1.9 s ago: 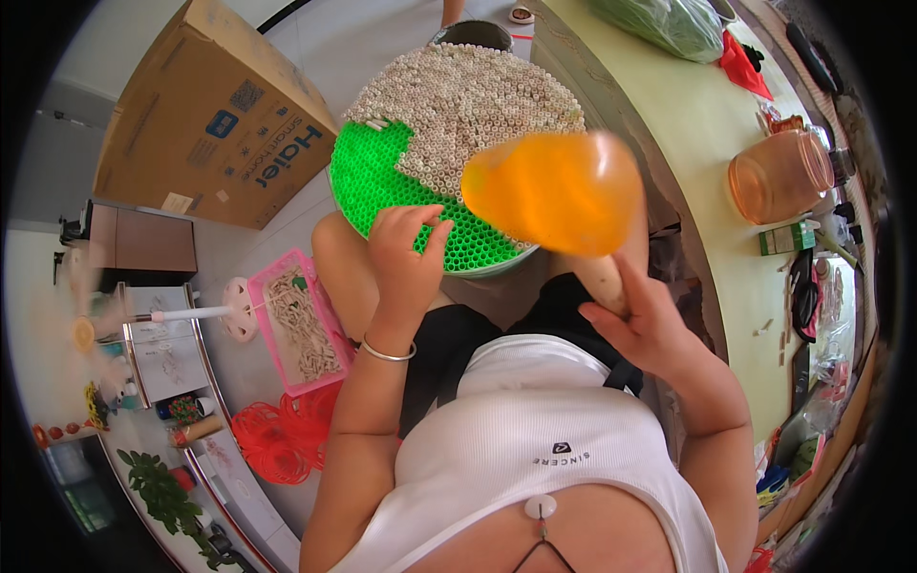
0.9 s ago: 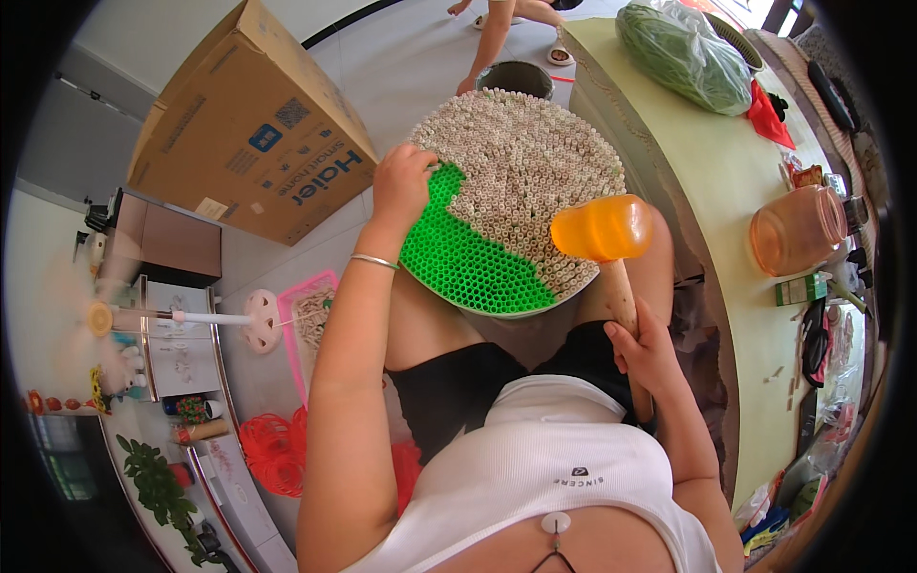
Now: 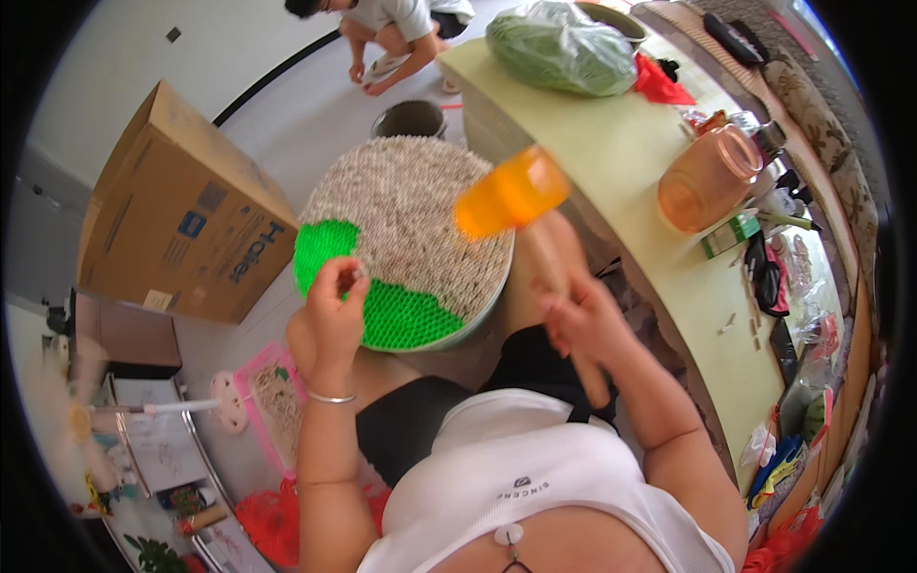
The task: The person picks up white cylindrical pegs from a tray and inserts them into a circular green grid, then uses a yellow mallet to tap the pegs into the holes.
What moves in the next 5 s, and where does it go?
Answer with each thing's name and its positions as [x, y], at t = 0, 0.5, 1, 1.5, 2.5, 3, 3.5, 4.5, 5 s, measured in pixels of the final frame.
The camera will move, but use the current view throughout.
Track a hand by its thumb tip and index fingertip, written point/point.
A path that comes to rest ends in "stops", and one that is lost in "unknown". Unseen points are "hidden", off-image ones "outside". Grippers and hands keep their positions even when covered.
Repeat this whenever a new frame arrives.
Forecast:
yellow mallet with wooden handle: [532, 226] [540, 260] [508, 278] [475, 287] [475, 297] [540, 236] [546, 234] [529, 244] [528, 247]
handful of white pegs: hidden hidden hidden hidden hidden hidden hidden [269, 409] [386, 215]
white cylindrical peg: [357, 272] [422, 296] [428, 297] hidden hidden hidden hidden hidden hidden
left hand: [366, 276]/[359, 263] [426, 300]/[423, 290] [430, 298]/[426, 291] [398, 295]/[391, 288] [357, 307]/[350, 290] [294, 415]/[288, 414] [318, 399]/[304, 383] [255, 400]/[259, 399] [396, 215]/[390, 210]
right hand: [537, 299]/[541, 296] [547, 325]/[540, 321] [526, 345]/[524, 332] [516, 348]/[528, 325] [506, 347]/[520, 325] [551, 297]/[547, 288] [558, 287]/[553, 285] [536, 302]/[536, 301] [536, 308]/[534, 300]

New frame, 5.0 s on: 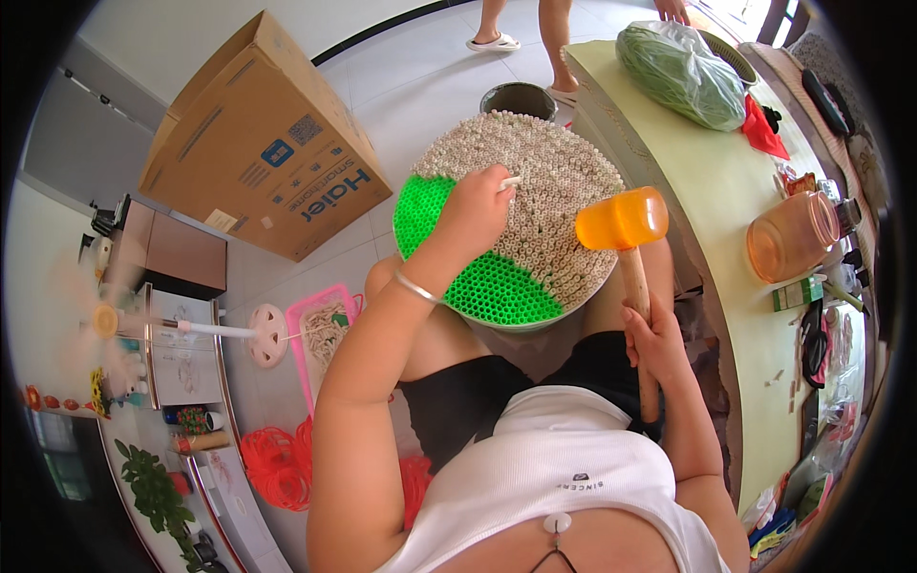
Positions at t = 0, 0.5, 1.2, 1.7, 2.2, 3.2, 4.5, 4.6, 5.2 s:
yellow mallet with wooden handle: [629, 251] [625, 255] [627, 251] [638, 267] [623, 303] [627, 310] [622, 307] [622, 307] [609, 302]
handful of white pegs: [504, 186] [515, 213] stops
white cylindrical peg: hidden hidden [527, 272] [557, 305] hidden hidden hidden hidden hidden
white cylindrical peg: hidden hidden hidden hidden hidden [518, 224] [559, 288] [561, 289] hidden
left hand: [513, 189]/[507, 182] [502, 215]/[513, 195] [519, 279]/[526, 261] [552, 306]/[553, 299] [553, 311]/[562, 300] [512, 240]/[519, 235] [549, 304]/[555, 298] [549, 305]/[556, 298] [477, 240]/[479, 226]
right hand: [624, 311]/[622, 303] [619, 314]/[624, 314] [622, 312]/[625, 311] [634, 336]/[640, 330] [626, 376]/[634, 350] [628, 379]/[636, 359] [623, 375]/[630, 356] [623, 375]/[630, 356] [621, 371]/[636, 363]

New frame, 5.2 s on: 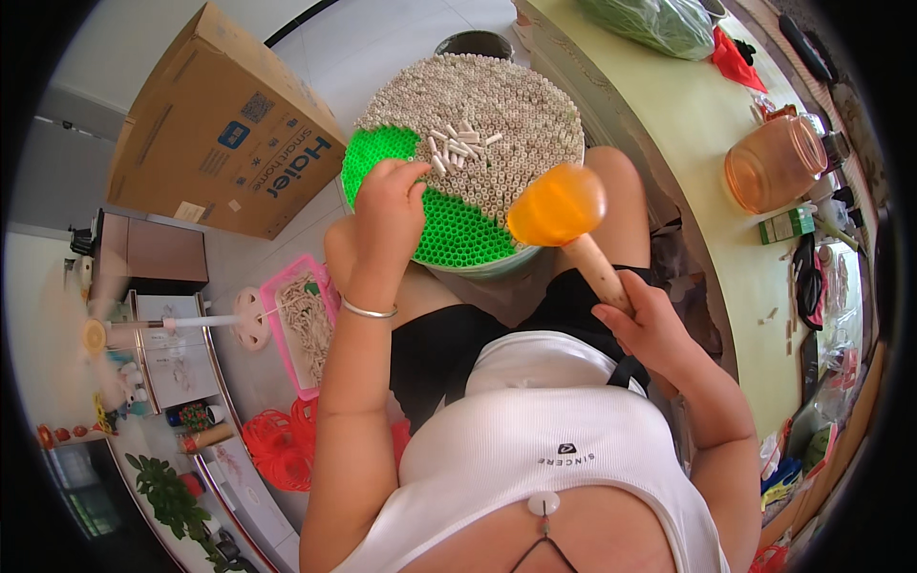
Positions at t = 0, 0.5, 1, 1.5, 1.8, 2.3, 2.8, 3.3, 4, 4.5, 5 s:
yellow mallet with wooden handle: [575, 236] [596, 232] [591, 241] [557, 250] [593, 228] [584, 237] [575, 245] [583, 227] stops
white cylindrical peg: hidden [466, 186] [514, 225] hidden hidden hidden hidden hidden hidden hidden hidden
white cylindrical peg: hidden hidden [439, 180] [449, 182] [455, 183] [502, 224] hidden hidden hidden hidden hidden
white cylindrical peg: hidden hidden hidden hidden hidden hidden hidden [466, 164] [499, 225] hidden hidden
left hand: [426, 184]/[426, 169] [468, 196]/[469, 182] [506, 238]/[509, 232] [438, 179]/[445, 164] [461, 195]/[463, 188] [500, 231]/[501, 223] [462, 214]/[460, 204] [457, 173]/[461, 164] [487, 224]/[487, 214] [439, 168]/[441, 160] [439, 164]/[435, 160]

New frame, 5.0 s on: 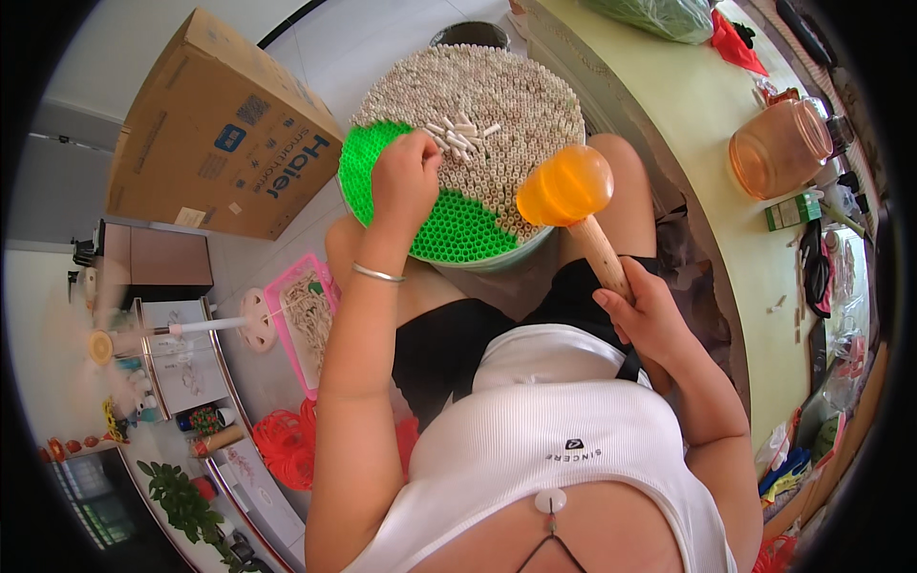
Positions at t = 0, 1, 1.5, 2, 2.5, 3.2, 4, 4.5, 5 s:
yellow mallet with wooden handle: [582, 221] [576, 216] [581, 206] [586, 214] [586, 215] [558, 206] [571, 216] [541, 191] [583, 197]
white cylindrical peg: [436, 150] [500, 202] hidden hidden hidden hidden hidden hidden hidden
white cylindrical peg: hidden hidden [427, 149] [464, 172] [488, 209] hidden hidden hidden hidden
white cylindrical peg: hidden hidden hidden hidden hidden [441, 140] [484, 203] hidden hidden
left hand: [436, 157]/[432, 153] [488, 215]/[491, 200] [426, 154]/[427, 144] [465, 180]/[469, 165] [484, 209]/[485, 204] [442, 146]/[430, 139] [480, 209]/[480, 202] [426, 184]/[423, 170] [448, 147]/[451, 140]
right hand: [593, 295]/[608, 290] [594, 295]/[612, 287] [594, 286]/[615, 280] [594, 287]/[612, 285] [593, 287]/[612, 287] [576, 283]/[600, 280] [582, 289]/[604, 287] [575, 267]/[598, 255] [598, 270]/[608, 269]

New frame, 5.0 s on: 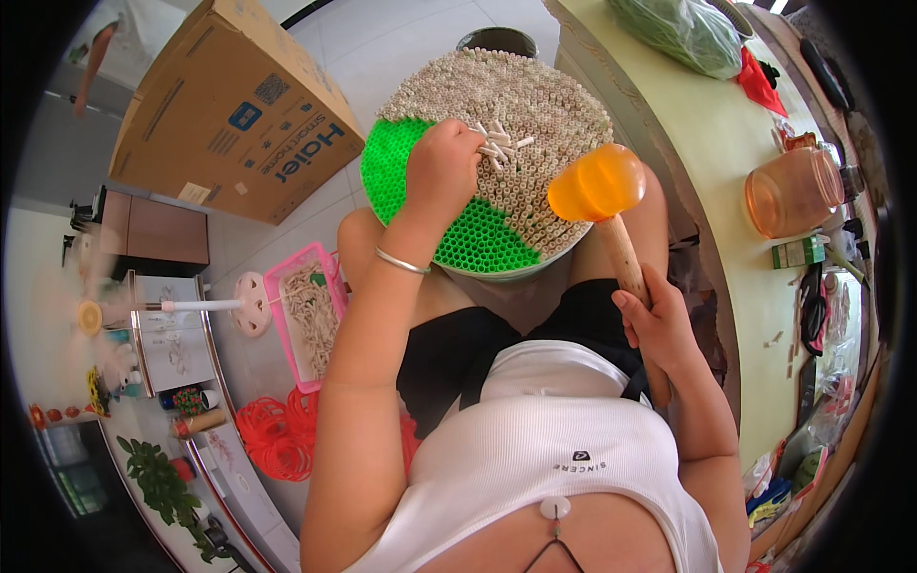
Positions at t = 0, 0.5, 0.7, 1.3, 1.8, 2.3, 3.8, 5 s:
yellow mallet with wooden handle: [608, 219] [609, 226] [600, 227] [585, 201] [607, 208] [585, 214] [604, 213] [608, 205]
white cylindrical peg: hidden [490, 180] [509, 218] [494, 213] [507, 206] hidden hidden hidden
left hand: [479, 152]/[483, 146] [489, 186]/[486, 179] [499, 220]/[497, 211] [487, 217]/[489, 209] [504, 212]/[505, 205] [464, 190]/[464, 181] [490, 204]/[490, 193] [496, 164]/[491, 154]
right hand: [614, 293]/[623, 292] [614, 301]/[623, 300] [609, 305]/[617, 301] [600, 286]/[614, 271] [613, 290]/[621, 280] [583, 289]/[599, 266] [607, 288]/[618, 290] [614, 287]/[623, 283]

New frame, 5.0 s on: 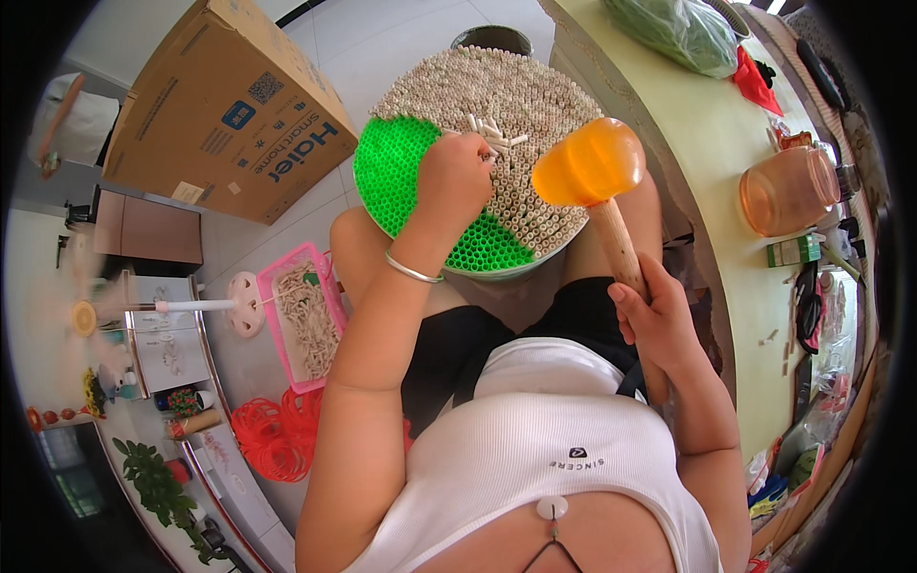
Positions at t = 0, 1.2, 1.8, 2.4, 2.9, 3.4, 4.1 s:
yellow mallet with wooden handle: [602, 203] [528, 201] [578, 206] [578, 207] [561, 190] [601, 197] [595, 209]
white cylindrical peg: hidden [450, 133] [463, 138] [479, 199] [470, 193] hidden hidden
left hand: [489, 162]/[484, 153] [432, 158]/[431, 149] [463, 154]/[464, 144] [480, 198]/[478, 190] [473, 198]/[472, 187] [445, 148]/[449, 136] [460, 179]/[460, 164]
right hand: [607, 286]/[616, 281] [565, 276]/[584, 259] [590, 286]/[598, 281] [589, 288]/[593, 274] [578, 277]/[584, 260] [608, 273]/[617, 273] [605, 283]/[610, 279]

